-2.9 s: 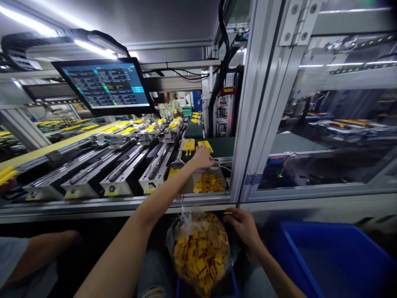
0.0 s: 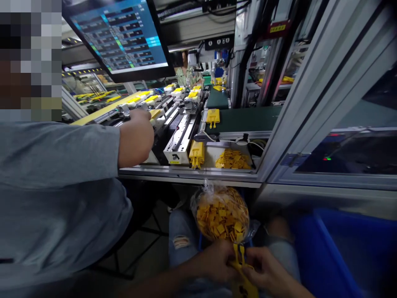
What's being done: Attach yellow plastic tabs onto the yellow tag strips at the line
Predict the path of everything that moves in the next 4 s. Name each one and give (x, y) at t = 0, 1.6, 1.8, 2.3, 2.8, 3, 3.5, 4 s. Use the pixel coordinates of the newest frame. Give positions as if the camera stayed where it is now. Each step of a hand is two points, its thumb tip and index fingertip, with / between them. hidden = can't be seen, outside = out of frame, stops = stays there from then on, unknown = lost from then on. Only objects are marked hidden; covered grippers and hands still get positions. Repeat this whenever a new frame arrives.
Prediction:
yellow tag strip: (243, 279) (198, 150) stops
yellow tag strip: (213, 117) (213, 117) (212, 112) (236, 132) (249, 266) (252, 272) (254, 275) (255, 275)
small yellow plastic tab: hidden hidden hidden (245, 176) (258, 222) (250, 245) (248, 247) (249, 248)
left hand: (245, 285)/(244, 279) (205, 125)/(209, 122) (223, 121)/(213, 123) (239, 143)/(245, 138) (248, 239)/(245, 241) (250, 244)/(249, 253) stops

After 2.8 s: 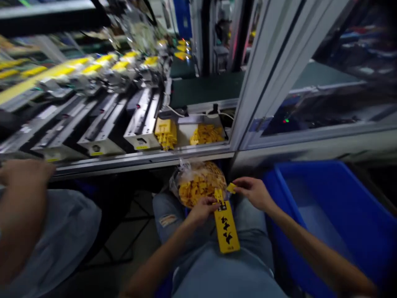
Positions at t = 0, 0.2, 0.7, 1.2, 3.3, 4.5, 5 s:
yellow tag strip: (226, 225) (229, 228) (230, 230) (231, 230) (204, 201) (162, 135) hidden
small yellow plastic tab: (231, 188) (226, 208) (225, 210) (225, 211) hidden hidden hidden
left hand: (223, 204)/(222, 206) (225, 208)/(226, 215) (225, 208)/(226, 215) (225, 207)/(226, 215) (203, 204)/(201, 195) (156, 143)/(163, 132) (207, 87)/(202, 87)
right hand: (233, 188)/(233, 184) (228, 208)/(227, 206) (227, 213)/(225, 212) (226, 211)/(226, 210) (233, 194)/(235, 203) unknown

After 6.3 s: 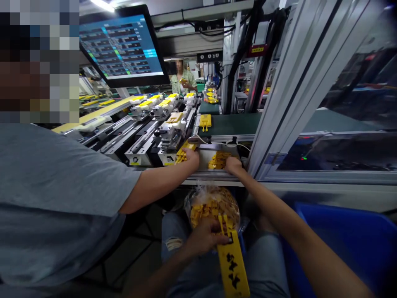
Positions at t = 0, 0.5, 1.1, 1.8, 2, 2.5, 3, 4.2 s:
yellow tag strip: (232, 263) (233, 268) (240, 256) (246, 253) (245, 254) (245, 256) (246, 260) (235, 258)
small yellow plastic tab: hidden (226, 167) (241, 213) (247, 233) (248, 236) (244, 236) (241, 242) hidden
left hand: (232, 243)/(232, 237) (237, 257)/(237, 252) (237, 236)/(237, 243) (243, 233)/(244, 246) (242, 233)/(242, 247) (241, 233)/(243, 246) (241, 234)/(242, 248) (228, 259)/(236, 254)
right hand: (227, 167)/(227, 165) (225, 164)/(227, 164) (244, 218)/(244, 215) (248, 231)/(246, 229) (247, 232)/(251, 235) (247, 239)/(243, 237) (243, 243)/(240, 242) (236, 261)/(242, 258)

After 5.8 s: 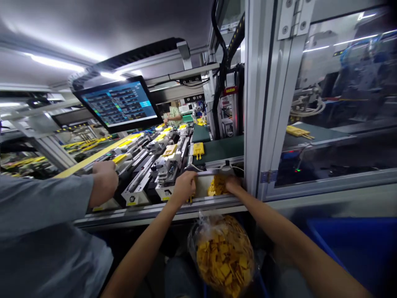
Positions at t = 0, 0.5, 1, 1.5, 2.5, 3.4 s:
yellow tag strip: (190, 192) (195, 185) stops
yellow tag strip: (198, 149) (199, 146) (214, 157) (243, 286) outside outside
small yellow plastic tab: hidden hidden hidden (257, 228) (258, 288) outside
left hand: (192, 180)/(198, 176) (210, 151)/(204, 154) (212, 162)/(215, 158) (234, 258)/(232, 258) (257, 281)/(259, 295) outside

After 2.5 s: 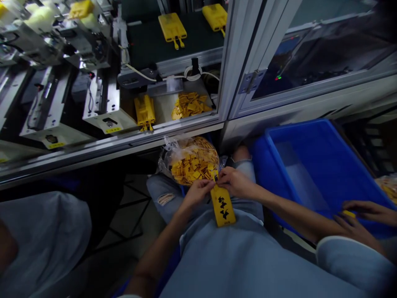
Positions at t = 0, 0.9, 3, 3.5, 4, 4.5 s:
yellow tag strip: (222, 204) (218, 216) (69, 80) stops
yellow tag strip: (215, 17) (215, 17) (215, 17) (167, 23) (199, 126) (222, 203)
small yellow plastic tab: (216, 185) (213, 198) hidden hidden hidden hidden
small yellow plastic tab: hidden hidden (182, 113) (232, 139) (281, 139) (222, 173)
left hand: (217, 184)/(217, 189) (216, 204)/(218, 200) (142, 54)/(151, 44) (179, 60)/(178, 48) unknown
right hand: (219, 186)/(215, 187) (215, 201)/(221, 200) (184, 109)/(181, 110) (231, 145)/(227, 137) (284, 139)/(272, 144) (220, 176)/(221, 172)

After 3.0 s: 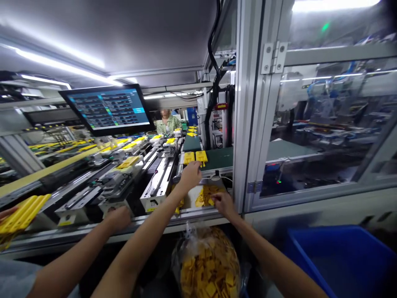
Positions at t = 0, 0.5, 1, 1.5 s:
yellow tag strip: (201, 156) (211, 159) (224, 214) outside
small yellow plastic tab: (212, 201) (252, 231) (299, 239) (250, 281)
left hand: (197, 170)/(202, 166) (214, 172)/(214, 166) unknown
right hand: (213, 198)/(211, 199) (252, 237)/(249, 228) (299, 239)/(296, 245) (248, 284)/(250, 280)

